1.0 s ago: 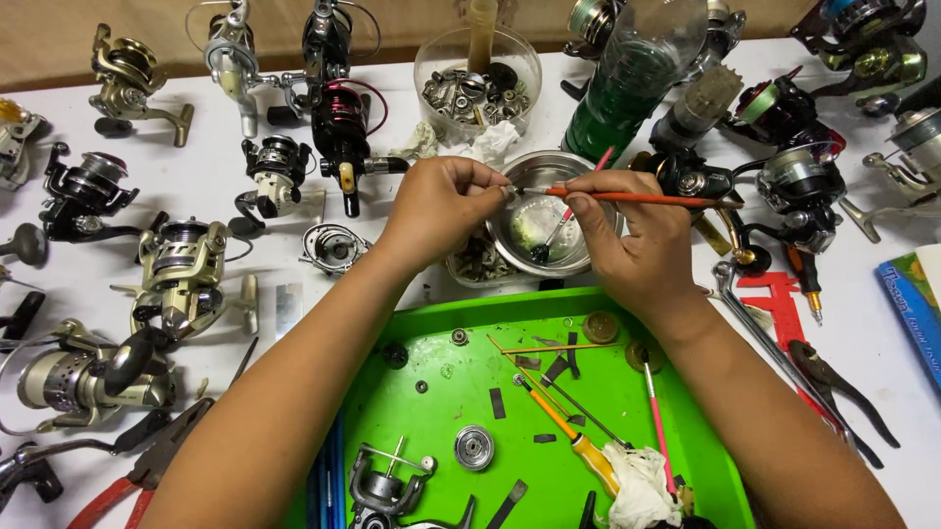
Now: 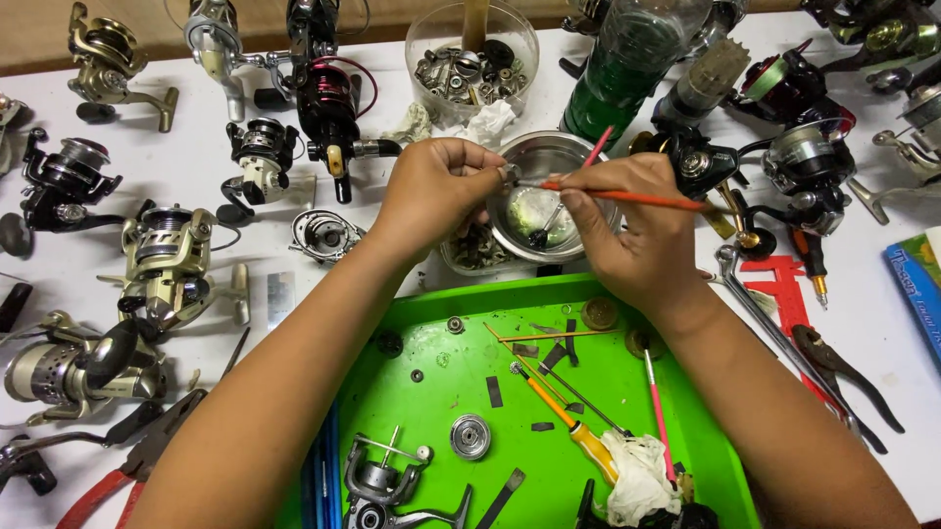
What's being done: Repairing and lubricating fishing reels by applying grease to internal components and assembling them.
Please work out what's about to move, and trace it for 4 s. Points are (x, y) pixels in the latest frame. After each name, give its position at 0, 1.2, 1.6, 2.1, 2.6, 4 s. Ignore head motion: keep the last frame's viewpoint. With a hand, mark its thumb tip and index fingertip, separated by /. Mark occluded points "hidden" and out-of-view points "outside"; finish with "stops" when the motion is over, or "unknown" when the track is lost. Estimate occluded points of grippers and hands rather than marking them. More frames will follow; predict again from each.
right hand: (563, 193)/(560, 188) (577, 180)/(579, 170) (565, 191)/(565, 184) (562, 197)/(563, 191) (565, 196)/(564, 187) (559, 201)/(559, 194)

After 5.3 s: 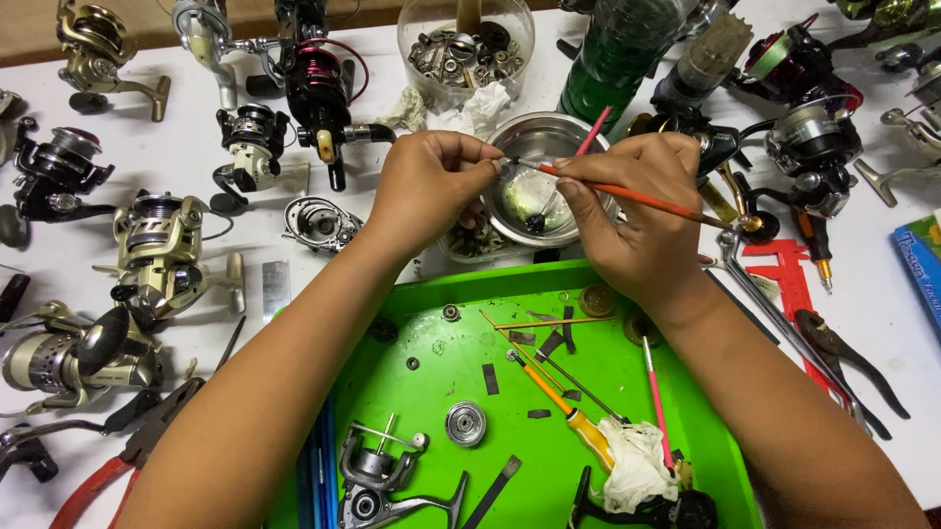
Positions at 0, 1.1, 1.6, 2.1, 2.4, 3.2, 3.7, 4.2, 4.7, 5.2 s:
orange-handled paintbrush: (617, 191) (618, 190) (622, 183) (620, 189) (623, 182) (637, 181) (636, 183) (633, 185) (635, 181) (622, 187)
left hand: (492, 171)/(499, 163) (493, 171)/(503, 162) (494, 171)/(504, 163) (492, 171)/(502, 163) (492, 168)/(501, 158) (495, 165)/(501, 140) (497, 166)/(504, 136) (498, 157)/(505, 141) (497, 161)/(506, 143) (500, 168)/(510, 153)
right hand: (560, 176)/(557, 167) (555, 177)/(551, 169) (554, 181)/(555, 172) (551, 185)/(552, 176) (565, 174)/(565, 167) (571, 169)/(574, 161) (573, 168)/(576, 159) (570, 174)/(572, 165) (577, 168)/(580, 158) (558, 178)/(559, 170)

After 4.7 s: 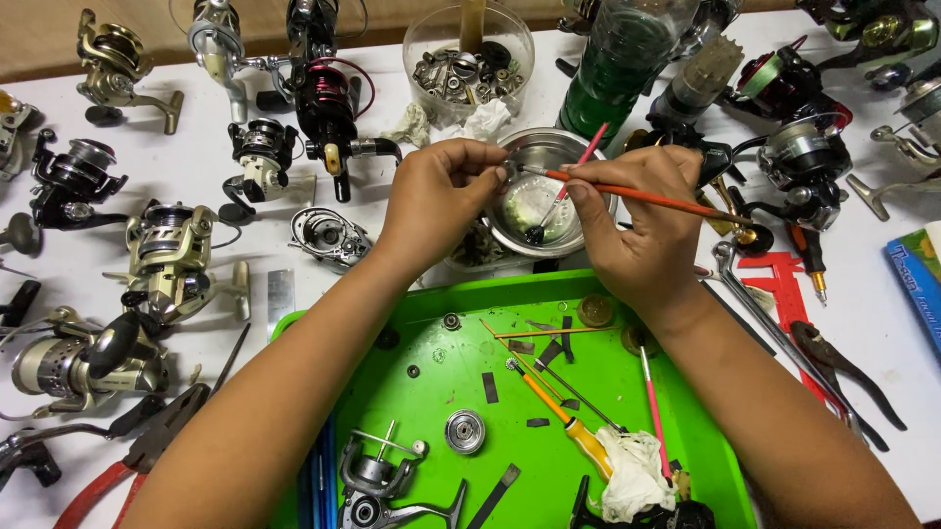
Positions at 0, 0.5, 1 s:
orange-handled paintbrush: (629, 193) (616, 197) (611, 205)
right hand: (573, 179)/(576, 170) (556, 189)/(557, 181) (552, 191)/(550, 183)

